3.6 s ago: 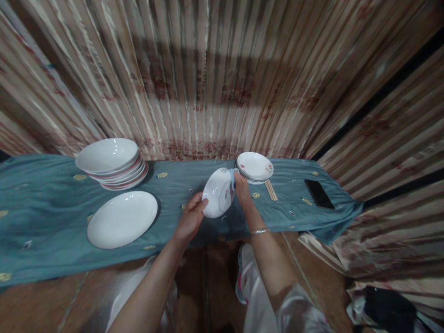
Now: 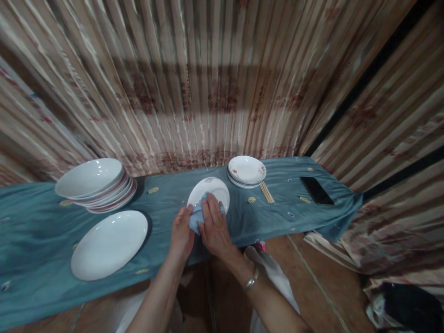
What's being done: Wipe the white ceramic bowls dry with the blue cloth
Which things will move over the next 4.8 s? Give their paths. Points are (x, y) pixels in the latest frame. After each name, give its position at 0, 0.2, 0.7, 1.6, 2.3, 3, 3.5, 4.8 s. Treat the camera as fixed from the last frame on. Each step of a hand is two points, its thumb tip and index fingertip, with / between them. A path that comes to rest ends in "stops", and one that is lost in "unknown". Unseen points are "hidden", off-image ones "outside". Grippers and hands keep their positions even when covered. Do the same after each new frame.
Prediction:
white bowl with floral pattern: (209, 199) (213, 200) (206, 204) (209, 201) (227, 217) stops
light blue cloth: (198, 216) (205, 209) (220, 202) (229, 207) (255, 196) (228, 222) (228, 219) (200, 210)
left hand: (195, 205)/(194, 206) (201, 206)/(199, 205) (191, 203)/(191, 203) (204, 207)/(200, 204) (221, 238)/(229, 239) (208, 230)/(202, 218) (210, 235)/(204, 217) (211, 233)/(206, 218)
right hand: (200, 222)/(203, 199) (207, 210)/(210, 188) (223, 204)/(226, 194) (229, 209)/(226, 210) (257, 194)/(251, 194) (228, 222)/(223, 214) (230, 220)/(227, 216) (207, 220)/(196, 213)

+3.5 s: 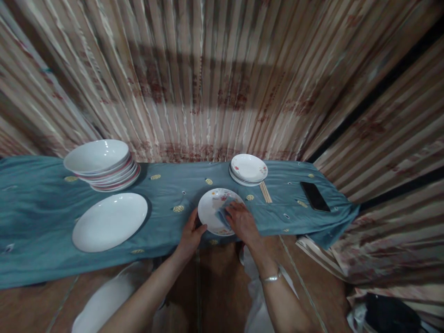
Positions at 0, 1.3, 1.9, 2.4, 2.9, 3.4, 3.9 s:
light blue cloth: (225, 213) (198, 201) (227, 195) (214, 219) (205, 195) (212, 223) (234, 216)
left hand: (206, 225)/(202, 207) (207, 224)/(204, 209) (208, 224)/(202, 207) (204, 214)/(203, 205) (194, 210)/(203, 205) (204, 218)/(203, 207) (205, 219)/(200, 204)
right hand: (226, 214)/(224, 210) (204, 211)/(194, 203) (231, 200)/(226, 194) (220, 227)/(212, 227) (205, 202)/(203, 194) (215, 236)/(206, 229) (244, 223)/(237, 217)

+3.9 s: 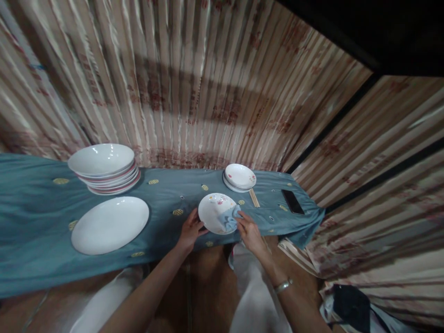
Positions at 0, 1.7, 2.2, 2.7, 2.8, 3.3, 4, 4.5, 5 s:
light blue cloth: (230, 218) hidden (210, 202) (208, 227) (210, 229) (234, 208) (208, 194) (205, 221) (228, 215)

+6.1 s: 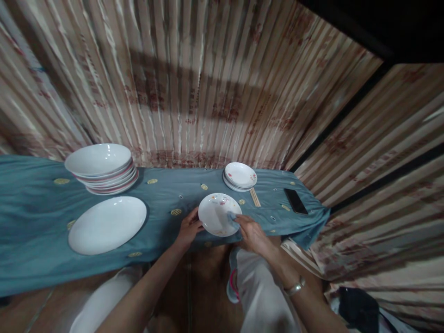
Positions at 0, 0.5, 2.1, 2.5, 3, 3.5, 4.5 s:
white bowl with floral pattern: (220, 215) (221, 215) (243, 172) stops
plain white shallow bowl: (108, 225) (108, 225) (108, 225) (108, 225) (108, 225) (110, 227) (197, 197)
light blue cloth: (233, 218) (243, 230) (251, 183) (259, 182) (188, 213) (200, 209) (221, 203)
left hand: (206, 222)/(205, 208) (207, 221)/(204, 208) (230, 175)/(229, 165) (229, 188)/(222, 178) (144, 214)/(136, 203) (79, 241)/(71, 232) (186, 208)/(174, 195)
right hand: (243, 229)/(232, 223) (244, 223)/(239, 219) (256, 180)/(256, 176) (262, 180)/(261, 176) (191, 204)/(187, 206) unknown

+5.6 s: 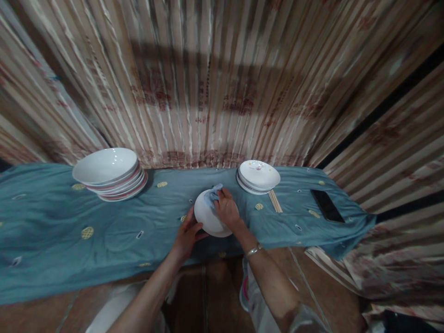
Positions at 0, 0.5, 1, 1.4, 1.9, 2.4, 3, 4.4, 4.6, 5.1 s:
light blue cloth: (214, 195) (197, 220) (230, 224) (216, 199) (205, 226) (234, 210) (226, 191) (230, 224) (228, 207) (208, 203)
right hand: (215, 200)/(213, 192) (201, 225)/(192, 223) (235, 221)/(228, 221) (217, 207)/(215, 195) (209, 235)/(201, 236) (238, 215)/(231, 216) (228, 196)/(224, 190) (234, 224)/(229, 229) (232, 214)/(226, 212) (209, 211)/(204, 202)

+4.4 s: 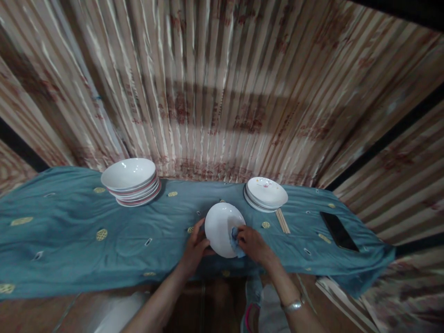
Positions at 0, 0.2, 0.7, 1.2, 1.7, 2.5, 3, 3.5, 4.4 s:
plain white shallow bowl: (225, 229) (225, 229) (225, 229) (224, 226) (225, 230) (223, 242) stops
light blue cloth: (237, 240) (235, 222) (216, 215) (214, 246) (238, 240) (219, 211) (196, 238) (218, 265) (222, 220)
left hand: (211, 240)/(205, 219) (213, 239)/(206, 219) (212, 239)/(206, 221) (210, 239)/(204, 222) (212, 240)/(204, 220) (209, 252)/(202, 230) (210, 252)/(208, 238) (209, 254)/(203, 230) (210, 252)/(204, 230)
right hand: (241, 240)/(236, 244) (239, 229)/(233, 226) (217, 223)/(212, 214) (214, 251)/(209, 249) (242, 246)/(236, 245) (220, 224)/(216, 212) (199, 243)/(195, 243) (221, 268)/(218, 271) (221, 230)/(214, 222)

